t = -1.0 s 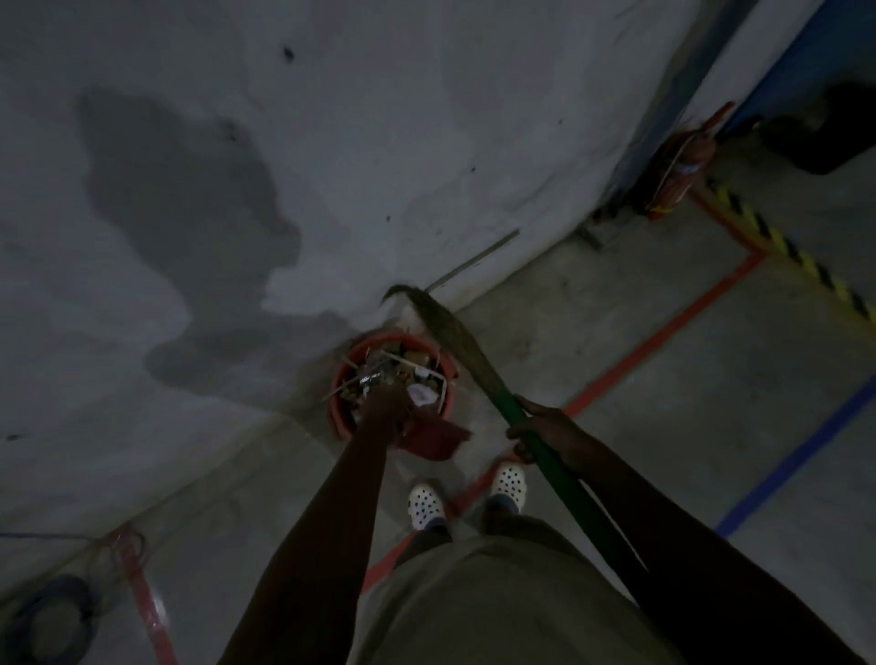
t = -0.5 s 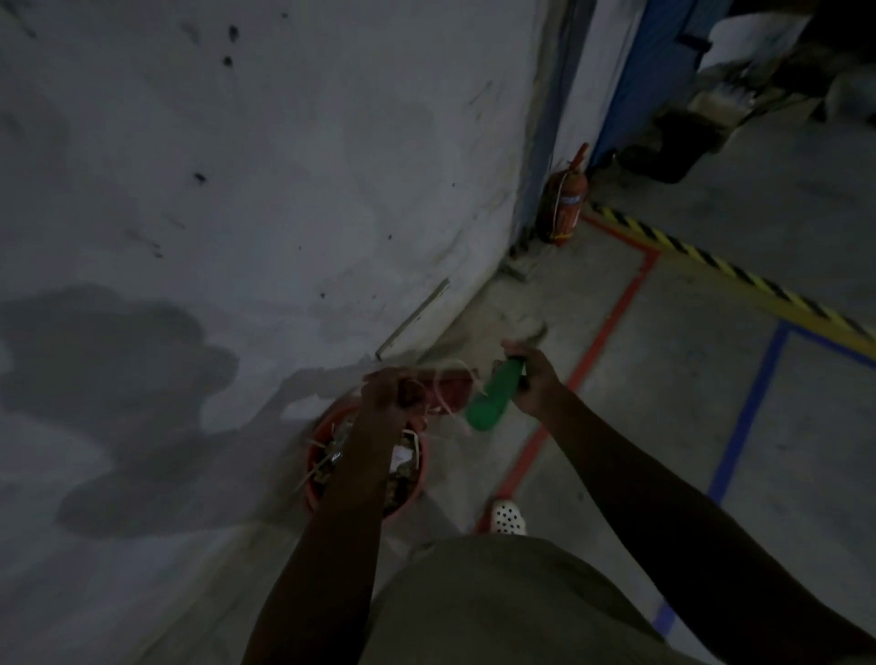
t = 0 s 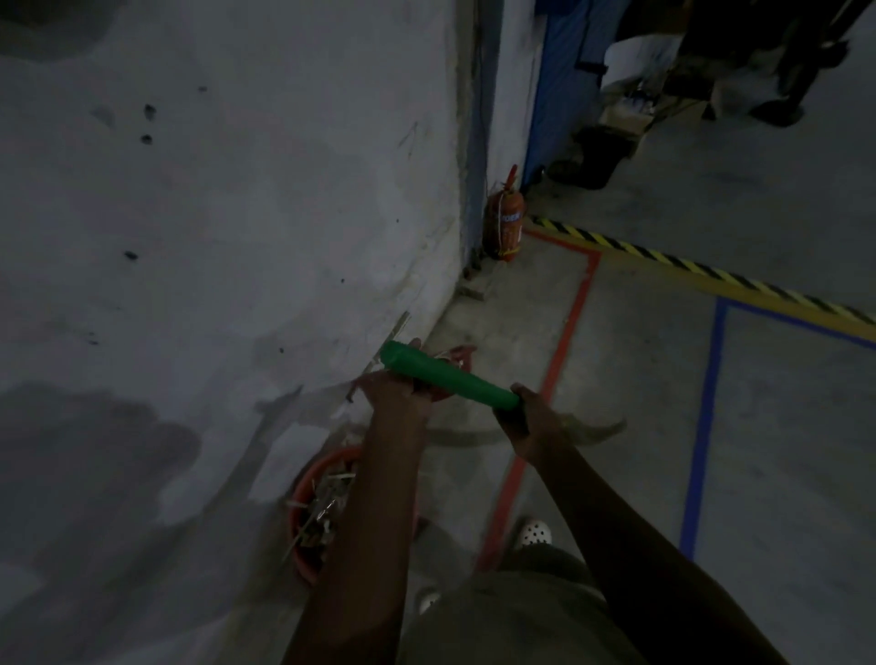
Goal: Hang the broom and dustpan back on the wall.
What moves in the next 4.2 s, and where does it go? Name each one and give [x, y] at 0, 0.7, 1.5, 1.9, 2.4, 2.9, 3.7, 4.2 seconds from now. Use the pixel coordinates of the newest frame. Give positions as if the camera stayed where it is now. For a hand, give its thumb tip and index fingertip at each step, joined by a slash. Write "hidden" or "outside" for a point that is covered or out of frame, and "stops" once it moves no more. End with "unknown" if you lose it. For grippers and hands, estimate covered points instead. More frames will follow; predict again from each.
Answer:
green-handled broom: [517, 406] [626, 318] [671, 225] [666, 176] [670, 70] outside outside outside
red plastic dustpan: [445, 370] [562, 292] [642, 166] [654, 111] [646, 27] outside outside outside
left hand: [395, 359]/[413, 349] [574, 255]/[577, 256] [642, 123]/[645, 127] [658, 77]/[656, 80] outside outside outside outside
right hand: [512, 390]/[509, 396] [615, 313]/[626, 306] [658, 219]/[671, 222] [660, 166]/[662, 176] [663, 69]/[667, 73] outside outside outside

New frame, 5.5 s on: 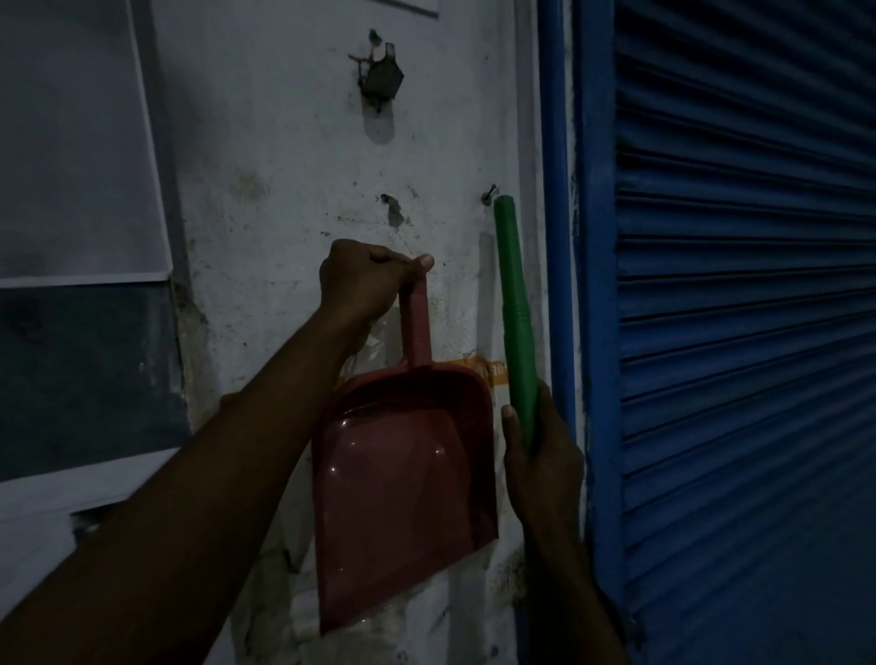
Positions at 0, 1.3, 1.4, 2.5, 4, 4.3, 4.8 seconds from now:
green-handled broom: [530, 459] [548, 430] [539, 430] [518, 483] [486, 510] stops
red plastic dustpan: [405, 466] [388, 481] [391, 481] [394, 485] [467, 563] [443, 643] [463, 604]
left hand: [433, 255]/[416, 268] [422, 262]/[404, 273] [424, 262]/[407, 274] [424, 272]/[408, 284] [409, 337]/[398, 356] [446, 347]/[447, 363] [439, 281]/[455, 288]
right hand: [514, 409]/[546, 377] [528, 367]/[561, 336] [516, 363]/[548, 332] [498, 432]/[531, 395] [444, 392]/[453, 363] [448, 364]/[447, 356] [458, 329]/[459, 331]

